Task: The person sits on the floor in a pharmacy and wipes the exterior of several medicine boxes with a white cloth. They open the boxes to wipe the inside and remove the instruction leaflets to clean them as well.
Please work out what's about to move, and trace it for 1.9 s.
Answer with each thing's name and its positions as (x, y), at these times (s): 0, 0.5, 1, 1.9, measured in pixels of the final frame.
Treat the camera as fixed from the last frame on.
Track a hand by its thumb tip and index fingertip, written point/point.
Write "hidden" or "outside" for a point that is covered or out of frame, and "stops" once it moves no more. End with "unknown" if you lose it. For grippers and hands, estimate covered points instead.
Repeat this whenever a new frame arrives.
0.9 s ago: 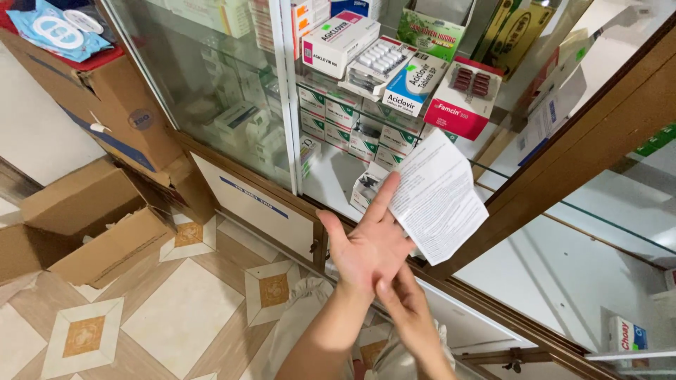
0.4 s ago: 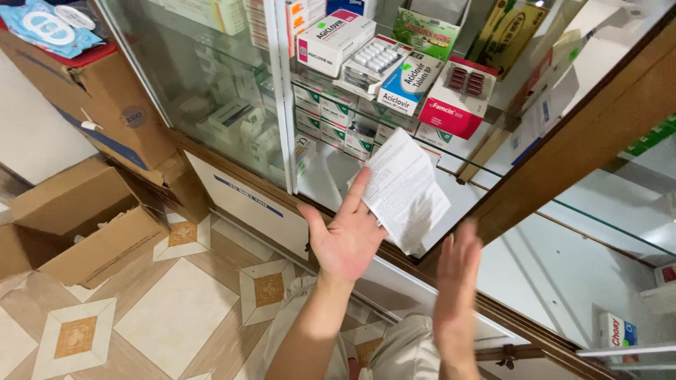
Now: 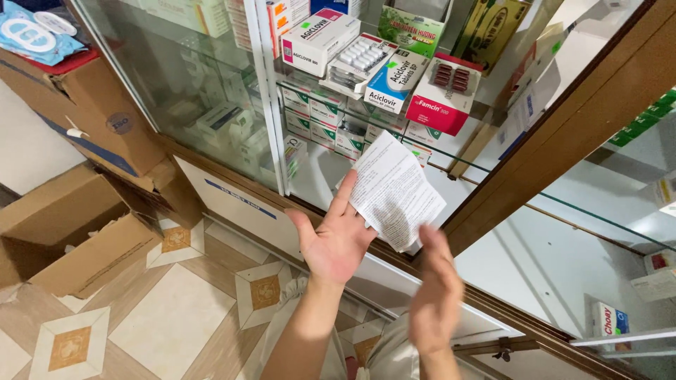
white instruction leaflet: (395, 192) (392, 194) (391, 199) (454, 260)
left hand: (284, 209)/(356, 171) (285, 212)/(355, 175) (288, 212)/(359, 179) (306, 223)/(373, 196)
right hand: outside/(339, 290) (518, 323)/(421, 249) (527, 255)/(482, 208) (490, 259)/(489, 248)

